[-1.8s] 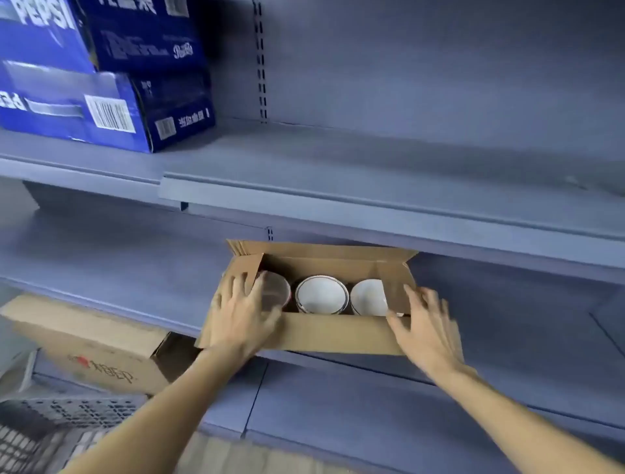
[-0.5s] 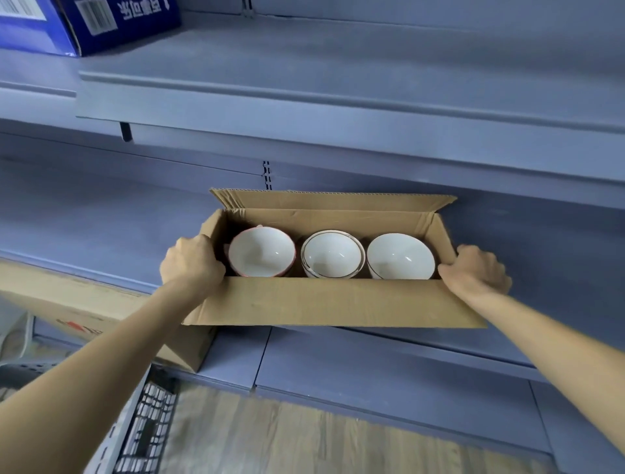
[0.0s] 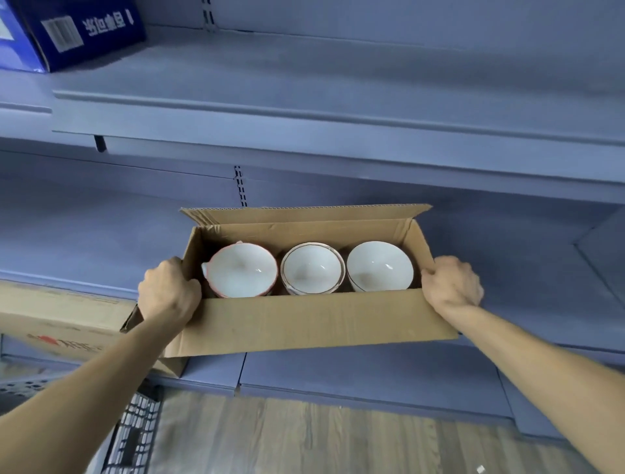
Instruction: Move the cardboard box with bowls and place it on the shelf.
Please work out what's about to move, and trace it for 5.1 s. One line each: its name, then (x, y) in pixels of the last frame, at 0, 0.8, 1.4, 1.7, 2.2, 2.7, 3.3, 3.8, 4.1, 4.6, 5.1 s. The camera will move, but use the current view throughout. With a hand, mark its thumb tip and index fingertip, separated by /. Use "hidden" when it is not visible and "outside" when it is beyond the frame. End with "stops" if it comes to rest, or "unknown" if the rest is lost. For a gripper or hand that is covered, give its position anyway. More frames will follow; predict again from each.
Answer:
open cardboard box with bowls: (311, 281) (544, 436) hidden hidden hidden hidden outside outside outside outside outside
left hand: (180, 286)/(183, 276) (272, 419)/(293, 394) unknown
right hand: (434, 271)/(435, 281) outside unknown

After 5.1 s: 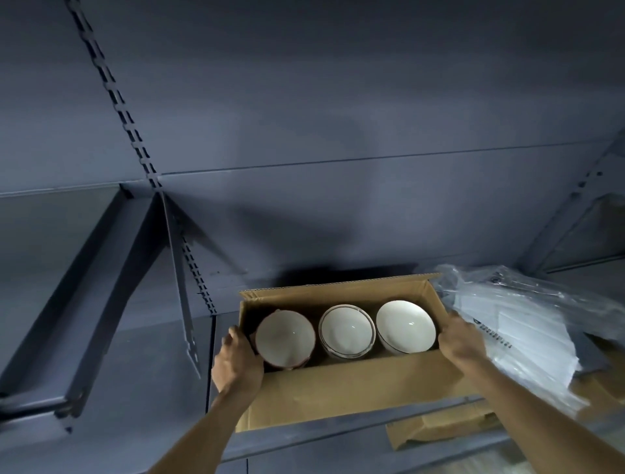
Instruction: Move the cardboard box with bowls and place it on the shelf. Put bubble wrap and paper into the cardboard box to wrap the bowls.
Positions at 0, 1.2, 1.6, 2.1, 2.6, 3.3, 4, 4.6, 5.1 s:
clear plastic wrap: (537, 291) (537, 291) (537, 291) (540, 288) (571, 283) (471, 270) (361, 306) (340, 296) (339, 305)
left hand: (250, 345)/(240, 335) (437, 299)/(436, 293) (487, 278)/(493, 267) (503, 303)/(504, 278) (514, 279)/(511, 269) (448, 292)/(430, 275) (310, 318)/(303, 305) (275, 305)/(277, 302) (283, 296)/(283, 303)
right hand: (450, 331)/(448, 322) (522, 296)/(511, 283) (611, 311)/(601, 295) (582, 323)/(578, 290) outside (528, 274)/(526, 266) (423, 312)/(419, 293) (429, 309)/(409, 295) (391, 300)/(404, 310)

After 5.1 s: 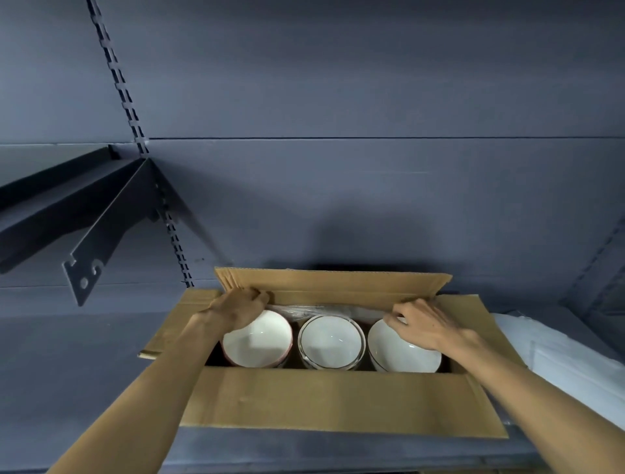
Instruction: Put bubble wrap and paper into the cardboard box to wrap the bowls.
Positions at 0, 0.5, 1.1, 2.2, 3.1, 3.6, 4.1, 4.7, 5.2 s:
clear plastic wrap: (549, 428) (549, 428) (549, 428) (549, 428) (589, 318) (480, 276) (328, 321) hidden hidden
left hand: (263, 292)/(265, 303) (270, 290)/(264, 303) (300, 320)/(304, 317) (489, 314)/(504, 313) (573, 313)/(559, 288) (462, 260)/(460, 268) (299, 329)/(296, 318) (272, 360)/(269, 381) (272, 356)/(256, 345)
right hand: (388, 313)/(404, 327) (384, 302)/(404, 322) (366, 318)/(365, 331) outside/(607, 337) outside (534, 290)/(523, 299) (389, 328)/(367, 315) (380, 358)/(394, 375) (360, 334)/(391, 385)

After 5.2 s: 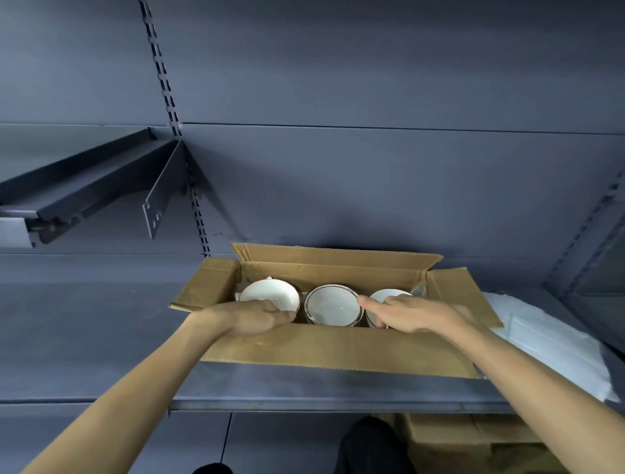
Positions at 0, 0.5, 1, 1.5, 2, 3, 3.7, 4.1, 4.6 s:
white padded wrapping sheet: (559, 354) (559, 354) (559, 354) (559, 354) (559, 354) (549, 370) (551, 273) (466, 195) (349, 224)
left hand: (286, 304)/(271, 300) (280, 316)/(268, 311) (291, 305)/(276, 317) (304, 334)/(275, 348) (328, 316)/(313, 321) (529, 302)/(536, 293) (539, 254)/(524, 248) (451, 164)/(427, 172) (316, 219)/(312, 220)
right hand: (359, 294)/(384, 336) (364, 305)/(382, 315) (340, 315)/(374, 339) (347, 347)/(387, 350) (382, 309)/(397, 331) (563, 339)/(571, 324) (583, 276)/(600, 254) (480, 217)/(481, 214) (369, 237)/(394, 193)

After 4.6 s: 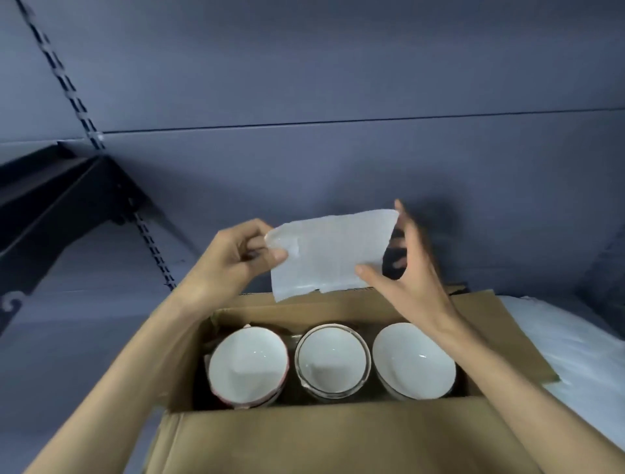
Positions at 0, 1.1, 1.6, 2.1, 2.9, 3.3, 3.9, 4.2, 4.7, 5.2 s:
white padded wrapping sheet: (330, 254) hidden (273, 306) (245, 311) (267, 313) (272, 313) (266, 312) (264, 308) (234, 310) (234, 310)
white padded wrapping sheet: (576, 347) (586, 365) (555, 245) (342, 326) (326, 318) (320, 319) (319, 314) (327, 315) (374, 322) (374, 322)
white padded wrapping sheet: hidden hidden (562, 347) (562, 347) (562, 347) (562, 347) (562, 347) (562, 347) (562, 347) (552, 357)
right hand: (359, 268)/(389, 207) (523, 345)/(548, 334) (580, 246)/(576, 241) (381, 319)/(367, 318) (374, 315)/(353, 306) (351, 310)/(347, 300) (350, 306)/(354, 302) (364, 298)/(367, 301) (525, 301)/(519, 295) (596, 388)/(597, 371)

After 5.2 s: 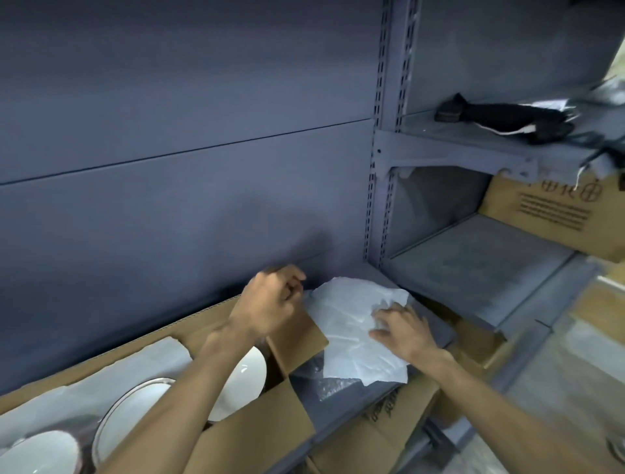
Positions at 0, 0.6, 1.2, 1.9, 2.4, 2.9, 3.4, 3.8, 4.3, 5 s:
white padded wrapping sheet: (353, 318) (341, 271) (241, 248) (187, 303) (205, 336) (197, 348) (197, 344) (198, 340) (198, 347) (203, 349)
white padded wrapping sheet: hidden (368, 334) (358, 317) (297, 231) (251, 285) (254, 301) (235, 311) (242, 326) (237, 325) (247, 328)
left hand: (292, 291)/(302, 280) (332, 283)/(334, 246) (219, 232)/(198, 259) (150, 308)/(141, 319) (165, 351)/(160, 361) (147, 361)/(159, 352) (165, 353)/(147, 367) (171, 335)/(160, 343) (164, 344)/(165, 351) (184, 338)/(178, 347)
right hand: (372, 331)/(374, 317) (370, 259)/(363, 262) (356, 307)/(356, 283) (313, 259)/(318, 256) (285, 295)/(285, 300) (283, 325)/(293, 329) (261, 335)/(266, 332) (278, 346)/(272, 339) (258, 324)/(264, 327) (259, 332)/(271, 331)

